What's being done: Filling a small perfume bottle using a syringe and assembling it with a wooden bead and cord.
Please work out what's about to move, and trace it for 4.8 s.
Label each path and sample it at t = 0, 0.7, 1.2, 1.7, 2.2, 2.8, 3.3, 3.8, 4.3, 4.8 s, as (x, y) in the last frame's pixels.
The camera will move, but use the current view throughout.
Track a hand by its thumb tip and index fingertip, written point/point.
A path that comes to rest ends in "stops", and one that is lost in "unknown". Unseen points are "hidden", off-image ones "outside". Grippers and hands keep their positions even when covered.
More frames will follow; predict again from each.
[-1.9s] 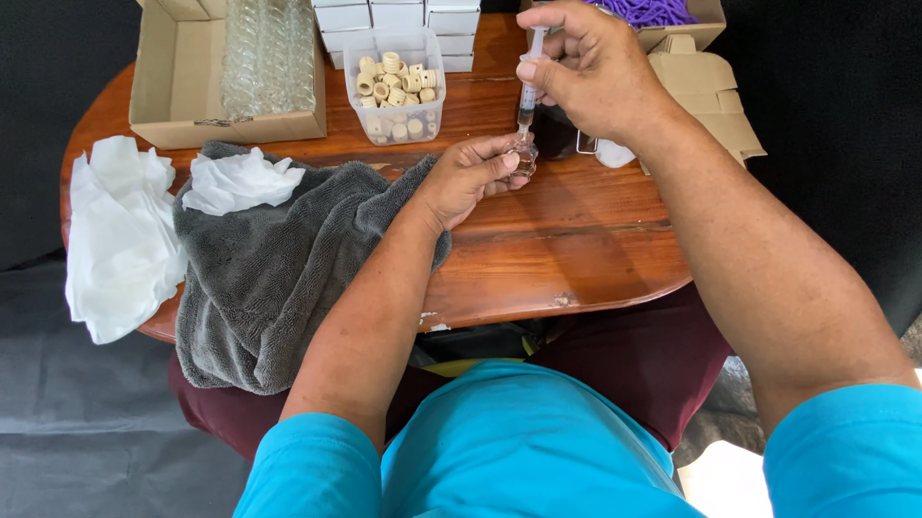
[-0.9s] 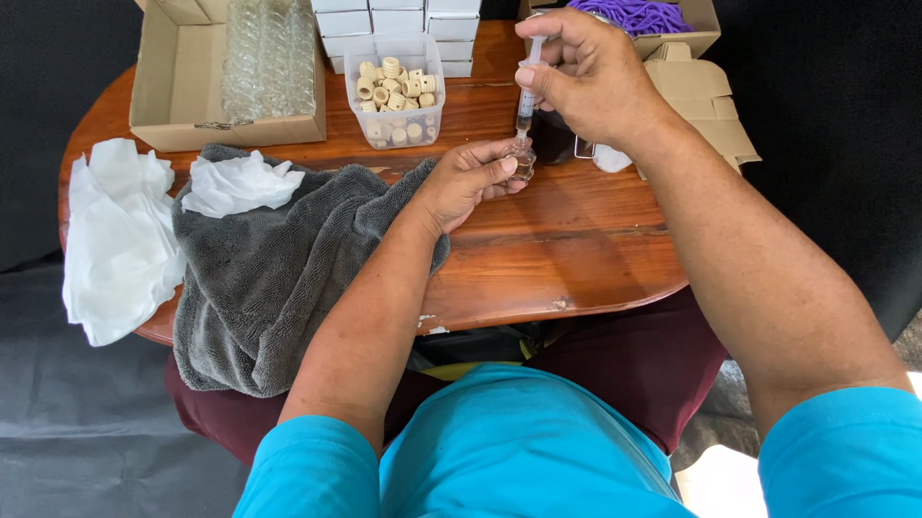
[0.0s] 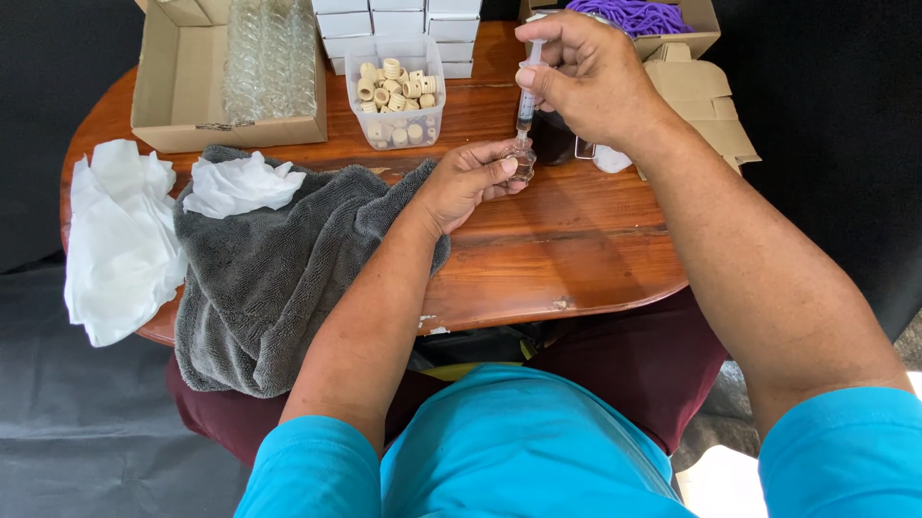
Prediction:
clear plastic syringe: (529, 89) (528, 91) (528, 91) (528, 92) (527, 92) (527, 94) (526, 96) (530, 97) (542, 103) (620, 43)
small glass perfume bottle: (521, 161) (521, 162) (521, 162) (522, 162) (521, 162) (522, 162) (522, 163) (522, 164) (527, 159) (526, 179)
left hand: (514, 166)/(528, 143) (514, 167)/(528, 144) (514, 167)/(528, 143) (514, 166)/(528, 144) (513, 166)/(529, 144) (514, 166)/(529, 146) (515, 167)/(529, 147) (523, 176)/(534, 149) (538, 172)/(540, 144) (532, 192)/(544, 175)
right hand: (521, 72)/(517, 37) (520, 73)/(518, 40) (520, 74)/(516, 40) (521, 73)/(517, 41) (520, 72)/(515, 42) (520, 72)/(516, 47) (521, 74)/(515, 48) (520, 79)/(515, 50) (534, 84)/(528, 51) (621, 17)/outside

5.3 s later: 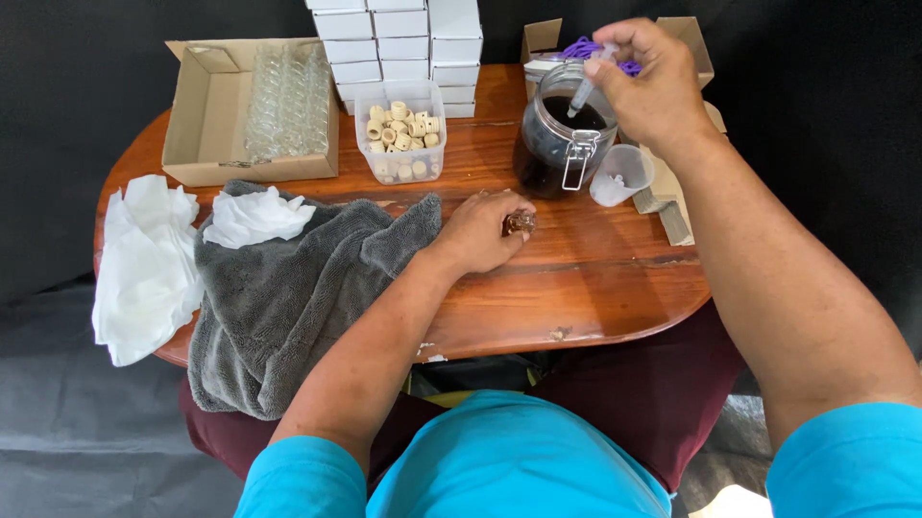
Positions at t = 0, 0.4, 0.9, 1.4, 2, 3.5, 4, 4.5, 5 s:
clear plastic syringe: (591, 81) (579, 92) (583, 87) (581, 95) stops
left hand: (524, 232)/(532, 213) (538, 168)/(538, 150) (586, 103)/(573, 99) (592, 108)/(568, 118) (590, 99)/(574, 108) stops
right hand: (588, 62)/(594, 38) (576, 79)/(578, 58) (574, 90)/(578, 70) (581, 83)/(575, 61) (584, 74)/(587, 61) (585, 70)/(590, 69) stops

